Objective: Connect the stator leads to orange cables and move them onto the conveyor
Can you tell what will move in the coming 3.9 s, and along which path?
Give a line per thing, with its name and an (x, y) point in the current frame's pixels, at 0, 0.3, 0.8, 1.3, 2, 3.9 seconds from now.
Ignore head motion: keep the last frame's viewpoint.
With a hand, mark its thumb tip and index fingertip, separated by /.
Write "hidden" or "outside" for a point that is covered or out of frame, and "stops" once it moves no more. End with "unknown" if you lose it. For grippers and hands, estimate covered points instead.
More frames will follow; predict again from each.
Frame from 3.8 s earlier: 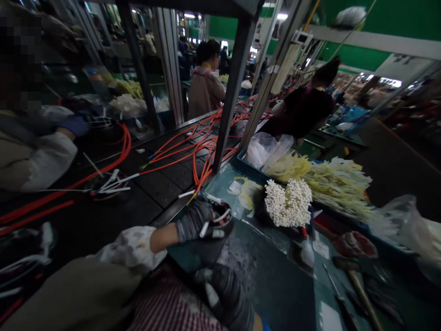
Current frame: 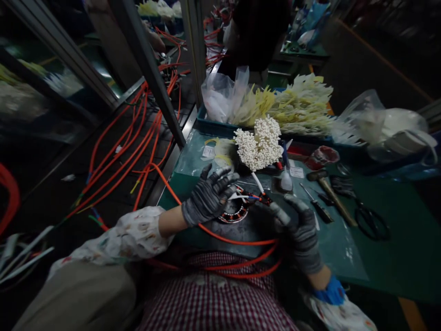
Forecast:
ring stator with white leads and orange cable: (232, 202) (230, 201) (230, 210) (231, 209) (230, 211) (226, 209)
left hand: (227, 200)/(237, 192) (209, 191)/(212, 178) (211, 188)/(212, 177) (216, 190)/(219, 184) (210, 205)/(211, 206) (136, 118)/(133, 116)
right hand: (274, 215)/(267, 203) (258, 203)/(255, 188) (269, 193)/(261, 180) unknown

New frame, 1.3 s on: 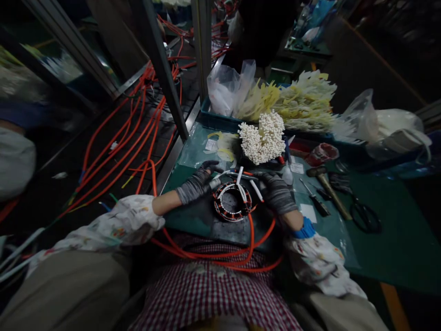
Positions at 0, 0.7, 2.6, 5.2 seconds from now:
left hand: (220, 182)/(222, 176) (213, 196)/(214, 196) (142, 105)/(138, 104) (203, 199)/(200, 204)

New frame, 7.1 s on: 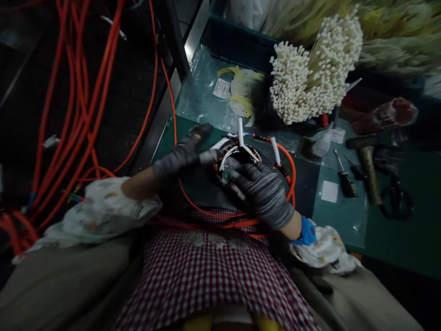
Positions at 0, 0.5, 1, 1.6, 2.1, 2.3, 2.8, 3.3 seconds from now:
ring stator with white leads and orange cable: (236, 164) (238, 181) (241, 182) (248, 187) (250, 189) (253, 189) stops
right hand: (231, 178)/(224, 170) (236, 204)/(223, 200) (246, 208)/(236, 207) (249, 203)/(272, 178) (246, 204)/(269, 178) (250, 202)/(270, 180) (243, 205)/(261, 181) unknown

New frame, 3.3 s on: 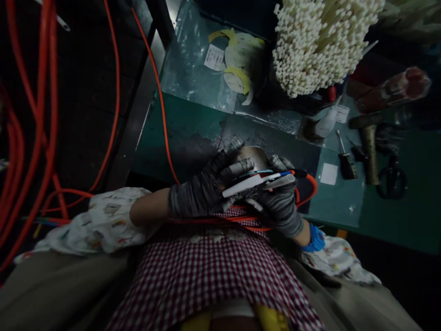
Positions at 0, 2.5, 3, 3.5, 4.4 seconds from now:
ring stator with white leads and orange cable: (252, 175) (254, 169) (212, 146) (213, 149) (211, 146)
left hand: (237, 198)/(254, 179) (251, 185)/(263, 150) (214, 159)/(211, 119) (219, 174)/(216, 160) (213, 168)/(216, 169)

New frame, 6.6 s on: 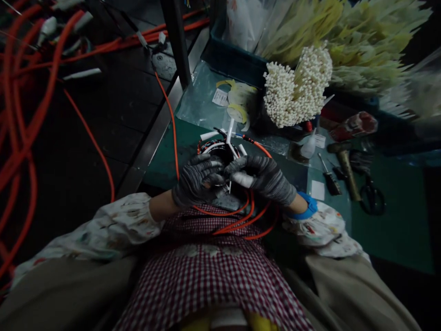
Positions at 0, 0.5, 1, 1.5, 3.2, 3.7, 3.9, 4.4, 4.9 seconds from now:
green curved circuit board with thin orange cable: hidden (226, 180) (223, 179) (221, 179) (223, 169) stops
thin white tie: (230, 184) (229, 178) hidden hidden (224, 181) (222, 170) (221, 167) (219, 158) (218, 158)
left hand: (222, 185)/(223, 183) (223, 184)/(224, 182) (223, 180)/(223, 180) (202, 175)/(210, 176) (212, 180)/(210, 172) (210, 179)/(210, 172) (211, 180)/(210, 172) (208, 177)/(211, 172) (211, 179)/(209, 175)
right hand: (230, 174)/(227, 174) (227, 191)/(225, 188) unknown

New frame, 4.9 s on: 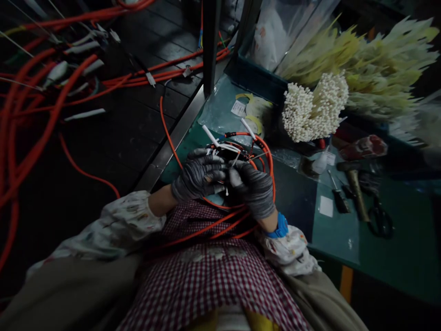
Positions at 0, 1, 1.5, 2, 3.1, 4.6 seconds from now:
ring stator with white leads and orange cable: (229, 163) (231, 166) (224, 164) (224, 162) (231, 189) (260, 174)
green curved circuit board with thin orange cable: (236, 176) (242, 172) (237, 173) (232, 173) (229, 206) (252, 187)
thin white tie: (234, 164) (231, 180) (264, 148) (222, 180) (234, 232) (268, 209)
small white glue bottle: (320, 164) (320, 164) (320, 164) (318, 162) (242, 216) (269, 191)
left hand: (223, 183)/(221, 179) (224, 183)/(226, 176) (223, 184)/(222, 180) (223, 155)/(214, 151) (221, 204)/(227, 178) (272, 157)/(267, 151)
right hand: (231, 170)/(226, 167) (227, 189)/(227, 184) (233, 155)/(228, 159) (312, 162)/(317, 160) (231, 217)/(230, 206) (263, 188)/(267, 182)

